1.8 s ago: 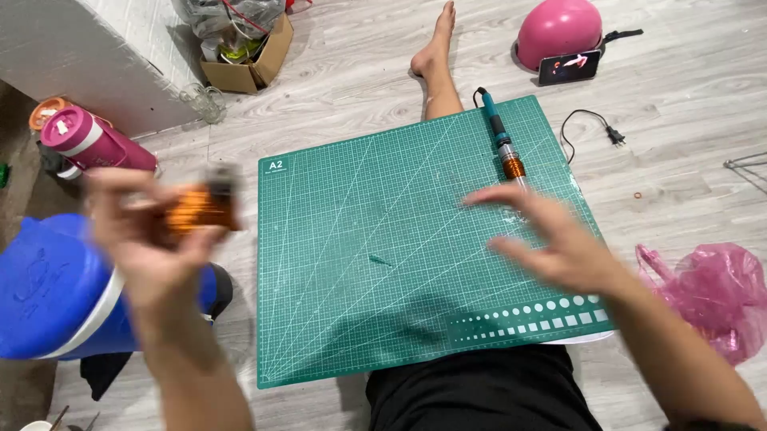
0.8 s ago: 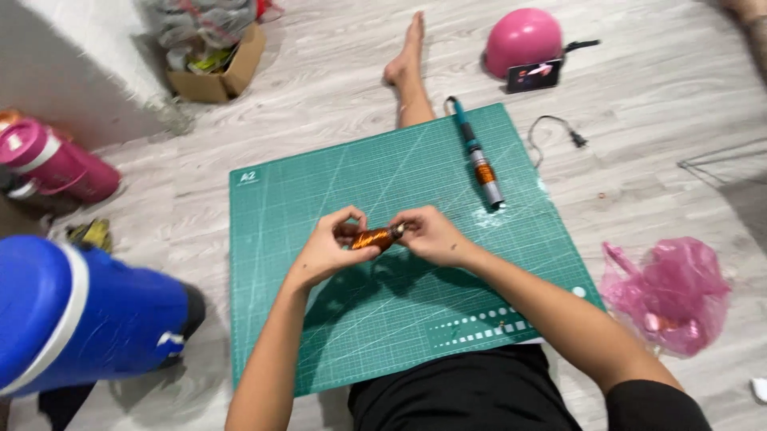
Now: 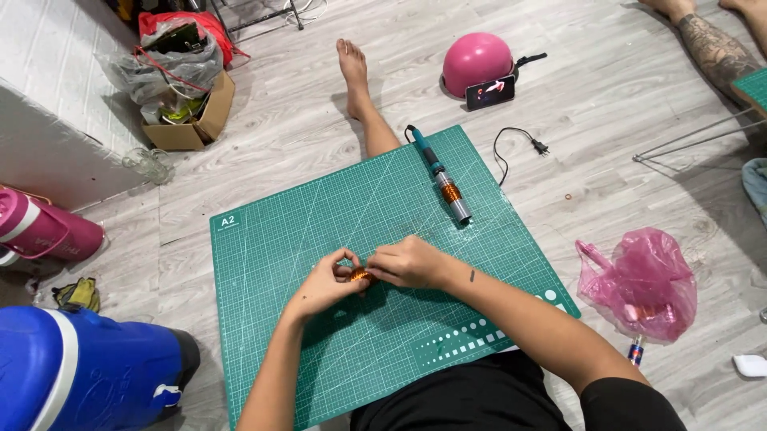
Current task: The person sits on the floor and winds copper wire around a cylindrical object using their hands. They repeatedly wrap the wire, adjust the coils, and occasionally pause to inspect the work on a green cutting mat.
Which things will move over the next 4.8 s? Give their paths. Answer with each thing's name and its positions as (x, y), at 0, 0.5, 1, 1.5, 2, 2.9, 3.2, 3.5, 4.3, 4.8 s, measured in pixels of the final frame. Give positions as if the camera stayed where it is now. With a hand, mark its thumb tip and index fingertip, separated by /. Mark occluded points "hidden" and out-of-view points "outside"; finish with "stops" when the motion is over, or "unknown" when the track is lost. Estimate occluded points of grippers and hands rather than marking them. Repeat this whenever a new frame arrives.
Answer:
copper-wound motor armature: (361, 277) (362, 257) (359, 258) (358, 254) (356, 258) (355, 256) (354, 256) (355, 257) (356, 257) (351, 253)
left hand: (369, 284)/(361, 267) (365, 265)/(354, 254) (362, 265)/(352, 254) (362, 260)/(358, 251) (363, 266)/(362, 255) (360, 265)/(361, 256) (360, 265)/(361, 256) (362, 266)/(362, 256) (363, 264)/(362, 255) (358, 263)/(355, 248)
right hand: (371, 268)/(372, 266) (374, 269)/(373, 267) (372, 270)/(374, 267) (371, 272)/(372, 269) (390, 154)/(387, 150) (445, 129)/(459, 111) (434, 139)/(444, 120) (428, 142)/(430, 117) (415, 146)/(413, 112) (370, 263)/(374, 253)

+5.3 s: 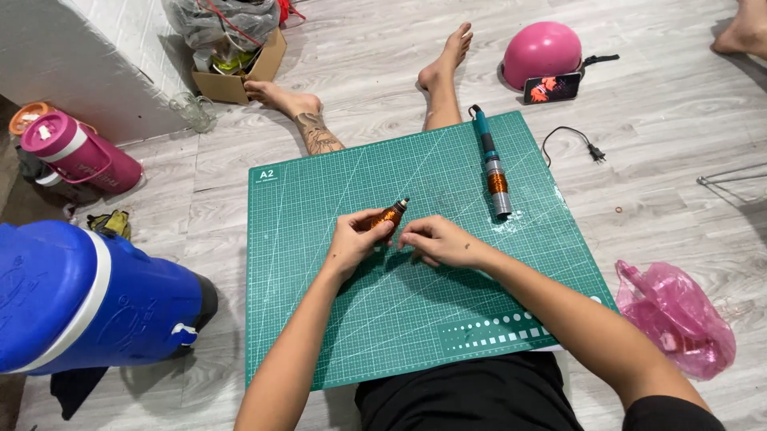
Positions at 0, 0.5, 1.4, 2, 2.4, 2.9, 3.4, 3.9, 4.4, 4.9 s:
copper-wound motor armature: (385, 218) (396, 245) (393, 235) (389, 226) (397, 253) (406, 273) (390, 227) (387, 222) (381, 219) (379, 218)
left hand: (392, 222)/(389, 211) (394, 254)/(400, 231) (398, 256)/(390, 232) (391, 238)/(391, 232) (397, 269)/(395, 260) (404, 290)/(398, 271) (398, 241)/(388, 222) (400, 229)/(394, 221) (396, 226)/(388, 216) (394, 223)/(385, 216)
right hand: (406, 237)/(400, 251) (418, 243)/(412, 241) (411, 248)/(409, 245) (412, 243)/(412, 242) (415, 251)/(408, 245) (409, 244)/(407, 242) (409, 241)/(405, 238) (408, 244)/(405, 241) (410, 240)/(406, 237) (412, 241)/(397, 235)

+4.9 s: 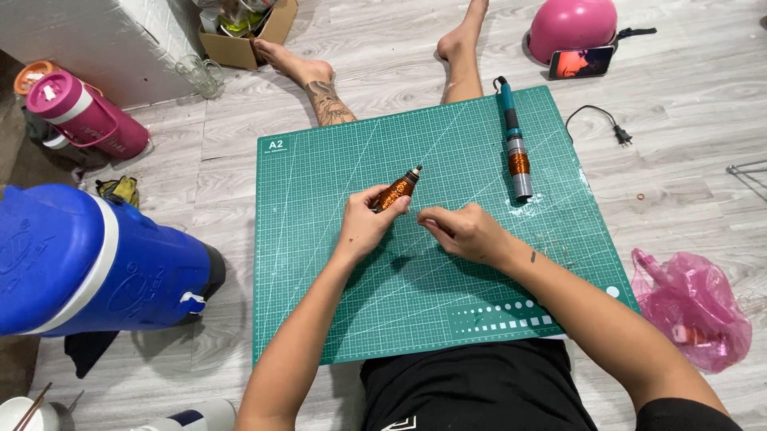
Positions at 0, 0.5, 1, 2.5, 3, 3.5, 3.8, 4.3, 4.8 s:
right hand: (430, 219)/(414, 213) (427, 222)/(417, 216) (422, 226)/(415, 224) (425, 225)/(425, 201) (426, 221)/(417, 215) (424, 228)/(426, 218) (424, 220)/(425, 209) (424, 208)/(429, 191) (426, 219)/(420, 204)

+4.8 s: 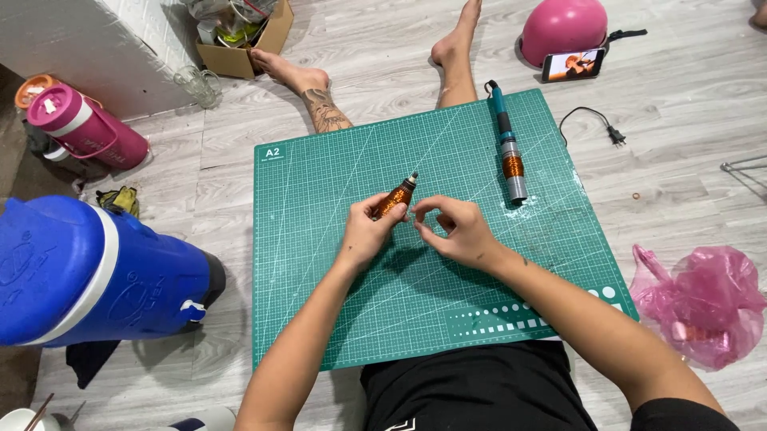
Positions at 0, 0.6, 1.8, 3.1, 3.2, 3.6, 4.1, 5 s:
copper-wound motor armature: (394, 200) (393, 203) (397, 203) (359, 184) (353, 182) (381, 200) (397, 217) (419, 262)
left hand: (406, 206)/(404, 197) (407, 212)/(396, 195) (403, 208)/(403, 204) (368, 186)/(366, 180) (363, 184)/(360, 178) (398, 211)/(387, 193) (410, 230)/(405, 209) (410, 263)/(411, 235)
right hand: (419, 224)/(413, 209) (421, 218)/(417, 206) (427, 225)/(420, 225) (415, 235)/(405, 231) (414, 237)/(405, 234) (415, 231)/(409, 199) (414, 228)/(413, 210) (421, 230)/(418, 229)

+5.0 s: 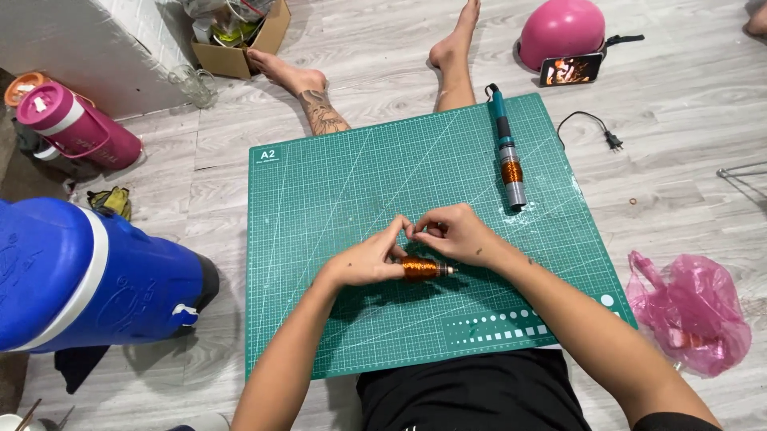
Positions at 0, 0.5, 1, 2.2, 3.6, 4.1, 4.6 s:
copper-wound motor armature: (418, 268) (404, 237) (394, 213) (405, 235) (394, 208) (377, 200) (366, 196)
left hand: (409, 270)/(410, 240) (412, 238)/(398, 223) (385, 221)/(383, 199) (403, 245)/(410, 227) (410, 220)/(400, 199) (388, 202)/(390, 200) (376, 196)/(379, 199)
right hand: (420, 236)/(418, 235) (415, 239)/(412, 234) (420, 227)/(416, 225) (415, 236)/(417, 231) outside/(498, 430) unknown

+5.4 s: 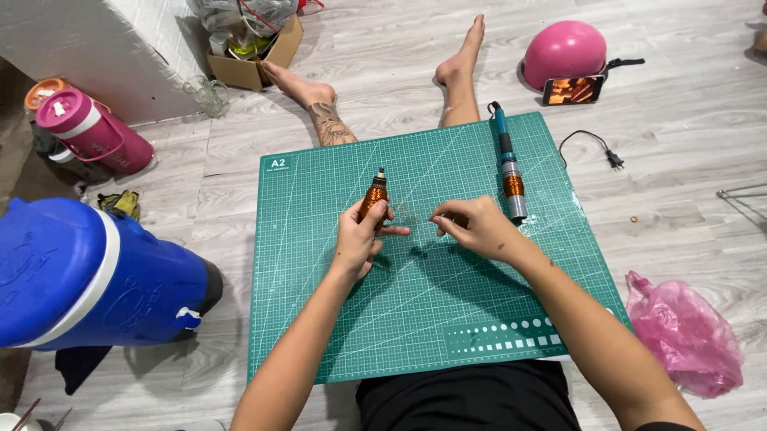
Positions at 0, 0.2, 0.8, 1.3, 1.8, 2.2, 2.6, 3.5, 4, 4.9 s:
right hand: (439, 219)/(433, 216) (434, 216)/(428, 215) (428, 226)/(422, 219) (426, 223)/(420, 212) (434, 220)/(423, 217) (421, 239)/(418, 236) (428, 229)/(420, 210) (424, 235)/(418, 228) (422, 234)/(423, 219) (447, 198)/(453, 201)

